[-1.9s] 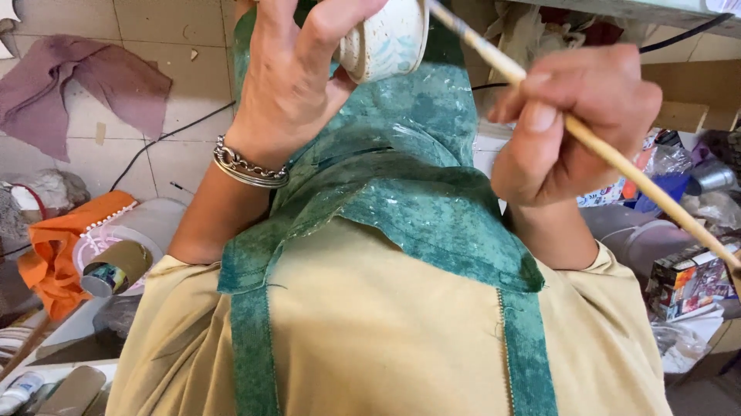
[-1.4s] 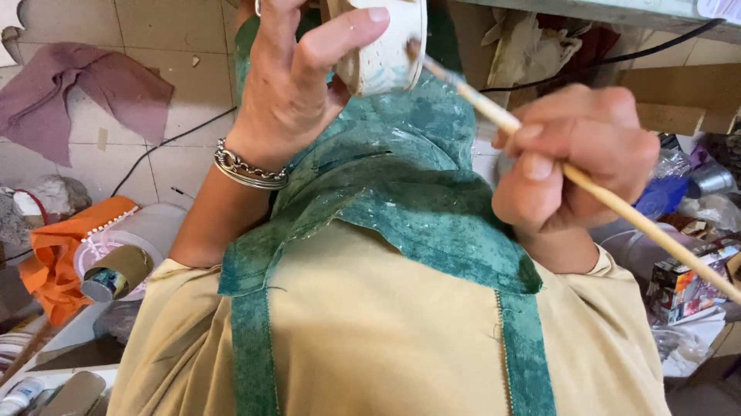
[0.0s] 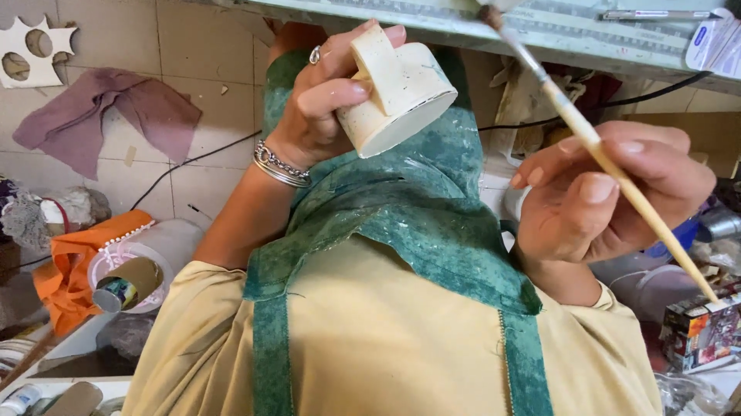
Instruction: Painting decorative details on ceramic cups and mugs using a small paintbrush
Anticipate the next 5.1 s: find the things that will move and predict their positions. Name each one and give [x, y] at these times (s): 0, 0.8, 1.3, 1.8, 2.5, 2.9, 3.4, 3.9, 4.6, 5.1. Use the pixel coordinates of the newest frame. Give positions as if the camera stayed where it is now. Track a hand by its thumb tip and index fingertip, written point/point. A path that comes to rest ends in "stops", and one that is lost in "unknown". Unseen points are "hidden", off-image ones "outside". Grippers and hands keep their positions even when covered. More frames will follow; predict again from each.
cream ceramic cup with blue leaf pattern: [396, 97] [393, 75] [390, 67] [374, 66] [406, 69] [405, 67] [406, 70] [395, 51] [397, 58] [395, 60]
small wooden paintbrush: [602, 156] [605, 160] [587, 145] [580, 149] [591, 157] [592, 180] [589, 145] [583, 185] [477, 189] [553, 173]
left hand: [389, 106]/[357, 95] [411, 116]/[356, 59] [399, 143]/[339, 11] [388, 137]/[318, 16] [415, 125]/[366, 8] [413, 118]/[363, 8] [418, 125]/[362, 14] [410, 111]/[351, 2] [397, 110]/[381, 41] [370, 76]/[420, 35]
right hand: [609, 181]/[627, 152] [638, 186]/[631, 168] [584, 178]/[603, 151] [588, 175]/[593, 147] [575, 141]/[584, 131] [564, 158]/[552, 151] [570, 127]/[580, 119] [558, 157]/[552, 152] [465, 184]/[467, 167] [540, 159]/[548, 142]

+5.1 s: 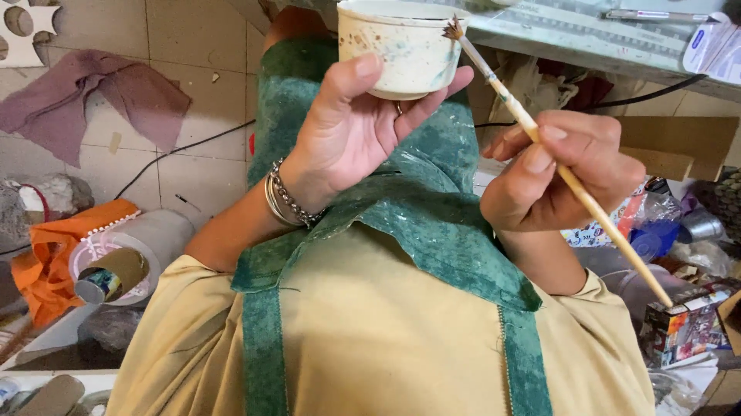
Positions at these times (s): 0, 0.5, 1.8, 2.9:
cream ceramic cup with blue leaf pattern: [401, 47] [398, 45] [381, 46] [375, 9]
small wooden paintbrush: [560, 165] [592, 127] [599, 144] [506, 157]
left hand: [376, 61]/[425, 23] [351, 54]/[431, 35] [377, 46]/[360, 35] [408, 70]/outside
right hand: [548, 150]/[557, 134] [569, 102]/[576, 97] [590, 129]/[587, 121] [508, 123]/[503, 89]

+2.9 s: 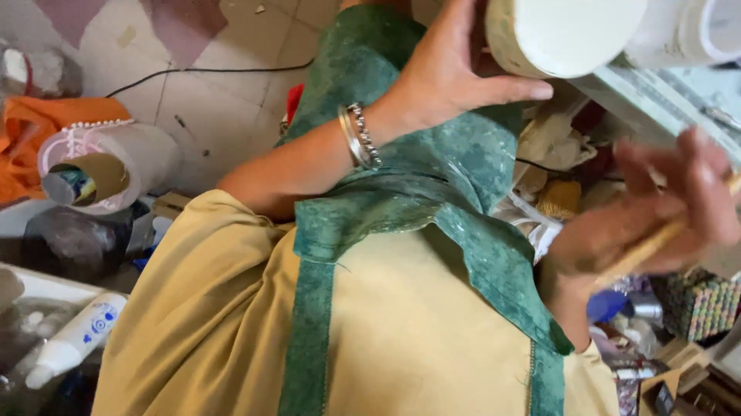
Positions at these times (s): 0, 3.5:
cream ceramic cup with blue leaf pattern: [562, 30] outside
small wooden paintbrush: [669, 231] [648, 180]
right hand: [684, 200]/[702, 168] [606, 210]/[630, 159]

